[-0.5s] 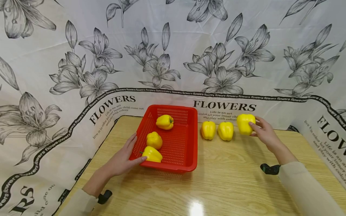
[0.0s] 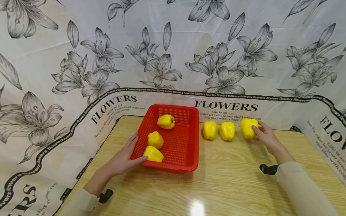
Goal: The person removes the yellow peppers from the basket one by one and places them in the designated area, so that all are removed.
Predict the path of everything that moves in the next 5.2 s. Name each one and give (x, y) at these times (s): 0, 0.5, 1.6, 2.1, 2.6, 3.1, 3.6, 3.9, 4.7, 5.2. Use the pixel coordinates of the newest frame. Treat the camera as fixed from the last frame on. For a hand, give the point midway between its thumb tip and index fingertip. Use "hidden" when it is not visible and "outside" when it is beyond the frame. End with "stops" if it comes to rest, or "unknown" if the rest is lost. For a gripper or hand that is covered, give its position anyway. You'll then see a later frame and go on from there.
right hand: (260, 122) (258, 125) (261, 128) (263, 129) (262, 126) (245, 125) (225, 127) (211, 131) (182, 148) (168, 151)

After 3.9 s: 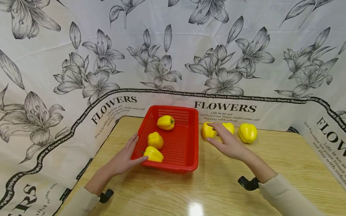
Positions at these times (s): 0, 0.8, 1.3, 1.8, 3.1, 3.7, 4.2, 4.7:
yellow bell pepper: (154, 155) (154, 155) (154, 155) (154, 155) (152, 154) (153, 153) (155, 151) (160, 149)
right hand: (211, 131) (183, 147) (169, 151) (162, 151) (156, 154) (158, 152) (162, 149) (169, 144)

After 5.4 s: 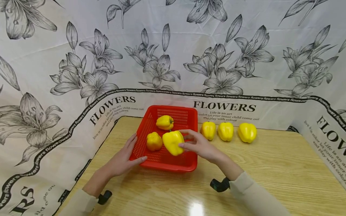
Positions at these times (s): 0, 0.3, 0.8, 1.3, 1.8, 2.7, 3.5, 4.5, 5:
yellow bell pepper: (174, 143) (179, 141) (193, 138) (206, 139) (212, 145) (213, 152) stops
right hand: (183, 138) (190, 136) (203, 134) (217, 135) (222, 140) (222, 147) (223, 148) (224, 148) (226, 147)

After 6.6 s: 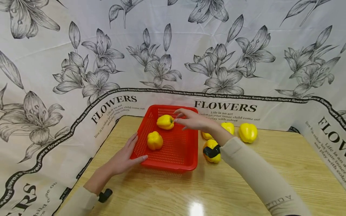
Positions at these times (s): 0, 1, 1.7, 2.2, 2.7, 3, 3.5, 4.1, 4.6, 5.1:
yellow bell pepper: (155, 140) (155, 140) (154, 141) (154, 142) (154, 143) (153, 142) (153, 134) (159, 128) (164, 126) (171, 128)
right hand: (180, 118) (161, 132) (158, 133) (159, 136) (160, 139) (159, 139) (160, 129) (165, 124) (170, 124) (177, 125)

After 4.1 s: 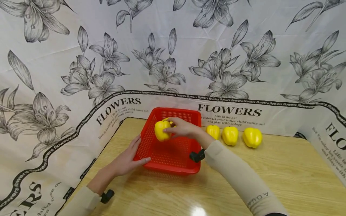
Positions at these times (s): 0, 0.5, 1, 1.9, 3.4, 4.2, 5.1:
yellow bell pepper: (163, 131) (167, 129) (175, 130) (195, 134) (234, 144) (236, 153) (236, 156)
right hand: (168, 127) (173, 127) (181, 128) (201, 131) (240, 140) (243, 149) (245, 149)

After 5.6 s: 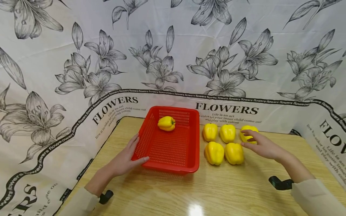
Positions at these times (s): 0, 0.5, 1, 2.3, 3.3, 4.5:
yellow bell pepper: (167, 124) (167, 124) (167, 124) (167, 124) (166, 120) (174, 104)
right hand: (245, 137) (235, 128) (214, 123) (178, 114) (174, 116) (183, 97)

